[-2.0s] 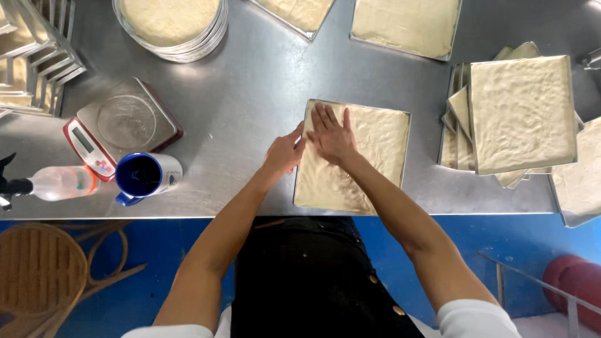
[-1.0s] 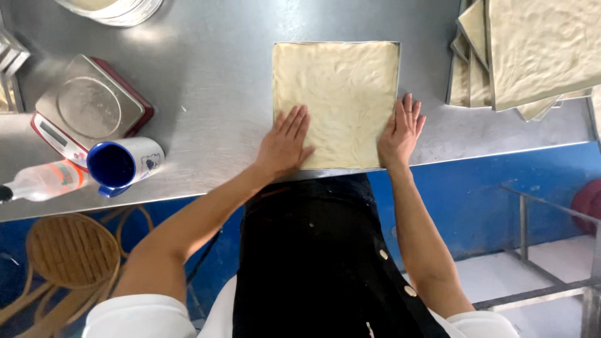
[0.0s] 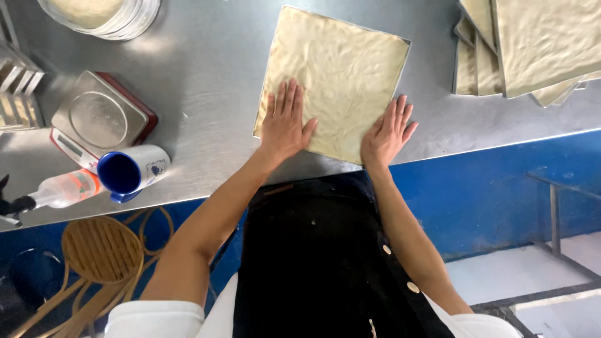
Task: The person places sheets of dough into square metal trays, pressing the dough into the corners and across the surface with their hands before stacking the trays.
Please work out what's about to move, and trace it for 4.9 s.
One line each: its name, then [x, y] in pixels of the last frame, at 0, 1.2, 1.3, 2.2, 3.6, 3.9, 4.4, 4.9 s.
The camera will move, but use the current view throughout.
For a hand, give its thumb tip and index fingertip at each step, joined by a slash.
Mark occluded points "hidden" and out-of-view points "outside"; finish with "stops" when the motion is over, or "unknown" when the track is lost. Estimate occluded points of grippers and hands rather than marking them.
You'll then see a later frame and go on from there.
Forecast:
square metal tray with dough: [332, 85] [277, 94] [278, 90] [267, 92] [313, 94] [314, 94] [312, 87] [305, 89]
left hand: [314, 123]/[296, 90] [253, 119]/[248, 82] [248, 111]/[230, 79] [257, 110]/[235, 81] [293, 134]/[281, 103] [289, 129]/[284, 99] [289, 118]/[283, 86] [243, 79]/[242, 65]
right hand: [382, 118]/[393, 100] [366, 125]/[371, 109] [373, 97]/[381, 79] [346, 95]/[344, 88] [295, 140]/[298, 114] [284, 128]/[290, 99] [286, 111]/[291, 83] [255, 109]/[252, 75]

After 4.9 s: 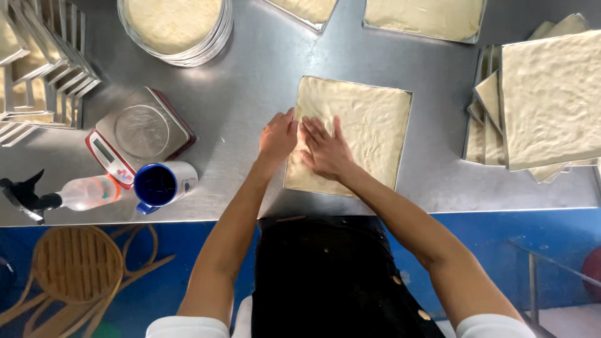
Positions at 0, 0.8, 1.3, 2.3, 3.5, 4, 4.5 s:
left hand: [295, 120]/[293, 108] [297, 123]/[297, 110] [328, 153]/[319, 127] [396, 255]/[415, 226] [319, 151]/[317, 124] [319, 133]/[318, 107] [319, 129]/[315, 102]
right hand: [302, 148]/[304, 118] [321, 101]/[328, 78] [345, 135]/[356, 112] [346, 134]/[357, 110] [320, 145]/[324, 124] [320, 126]/[325, 101] [314, 126]/[318, 101]

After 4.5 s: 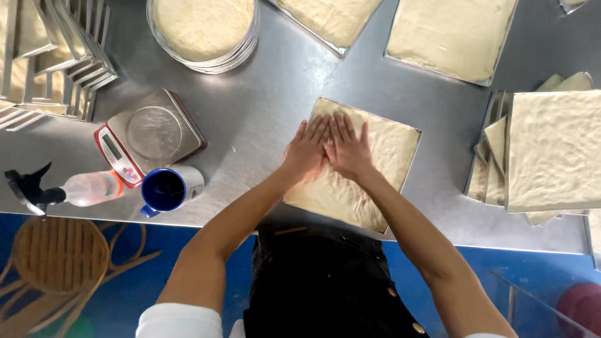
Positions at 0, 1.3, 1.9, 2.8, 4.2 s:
left hand: [330, 146]/[330, 117] [356, 129]/[345, 97] [364, 134]/[359, 106] [365, 149]/[359, 118] [375, 140]/[375, 111]
right hand: [325, 141]/[331, 116] [403, 121]/[401, 117] [403, 121]/[400, 117] [402, 121]/[399, 117] [435, 122]/[431, 114]

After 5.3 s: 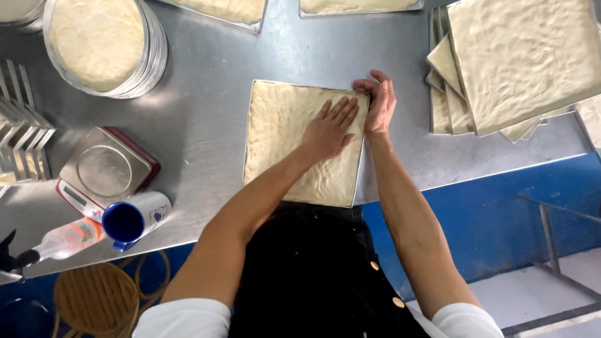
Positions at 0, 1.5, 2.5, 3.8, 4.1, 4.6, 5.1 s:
square metal tray with dough: [306, 143] [291, 155] [289, 155] [292, 154] stops
left hand: [353, 136]/[354, 106] [305, 167]/[297, 138] [280, 150]/[262, 125] [296, 172]/[282, 144] [291, 164]/[277, 137] [288, 132]/[270, 112] [282, 123]/[260, 97]
right hand: [385, 85]/[371, 74] [344, 100]/[339, 95] [344, 98]/[338, 93] [346, 98]/[341, 94] stops

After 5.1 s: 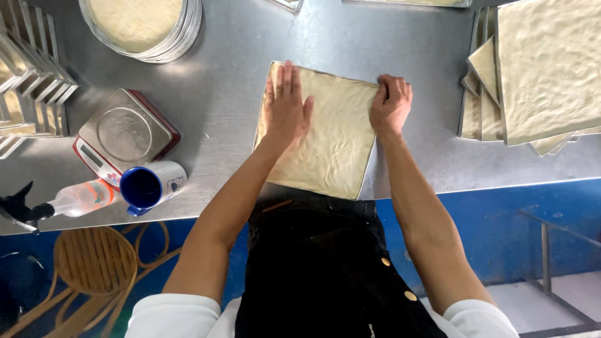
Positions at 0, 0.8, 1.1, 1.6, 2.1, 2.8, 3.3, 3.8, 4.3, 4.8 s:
square metal tray with dough: [316, 130] [318, 128] [316, 129] [317, 129] [312, 120] [311, 128] [308, 124] [310, 119] [308, 111] [309, 116]
left hand: [311, 98]/[292, 67] [332, 109]/[325, 81] [337, 130]/[331, 99] [311, 149]/[296, 119] [299, 151]/[285, 124] [313, 171]/[305, 143] [299, 179]/[294, 150] [302, 160]/[299, 134] [308, 150]/[305, 122] [304, 146]/[303, 114]
right hand: [385, 87]/[381, 80] [388, 86]/[384, 80] [388, 85]/[384, 80] [386, 82]/[380, 77] [380, 163]/[383, 152] [309, 162]/[311, 137] [305, 183]/[304, 158] [308, 163]/[307, 138] [309, 148]/[312, 123] [306, 142]/[309, 114]

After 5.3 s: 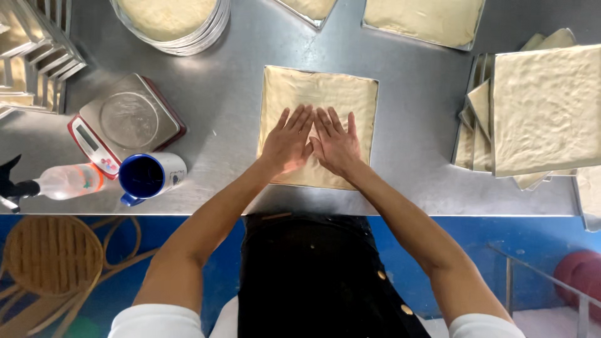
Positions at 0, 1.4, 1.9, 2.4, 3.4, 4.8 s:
square metal tray with dough: [316, 128] [321, 140] [322, 146] [325, 150] [326, 156] [337, 154]
left hand: [312, 144]/[310, 117] [310, 124]/[305, 93] [309, 125]/[305, 94] [306, 124]/[302, 94] [316, 157]/[310, 129] [327, 151]/[327, 124]
right hand: [314, 140]/[317, 116] [311, 120]/[317, 94] [308, 119]/[313, 94] [309, 121]/[309, 92] [321, 151]/[324, 125] [334, 144]/[335, 122]

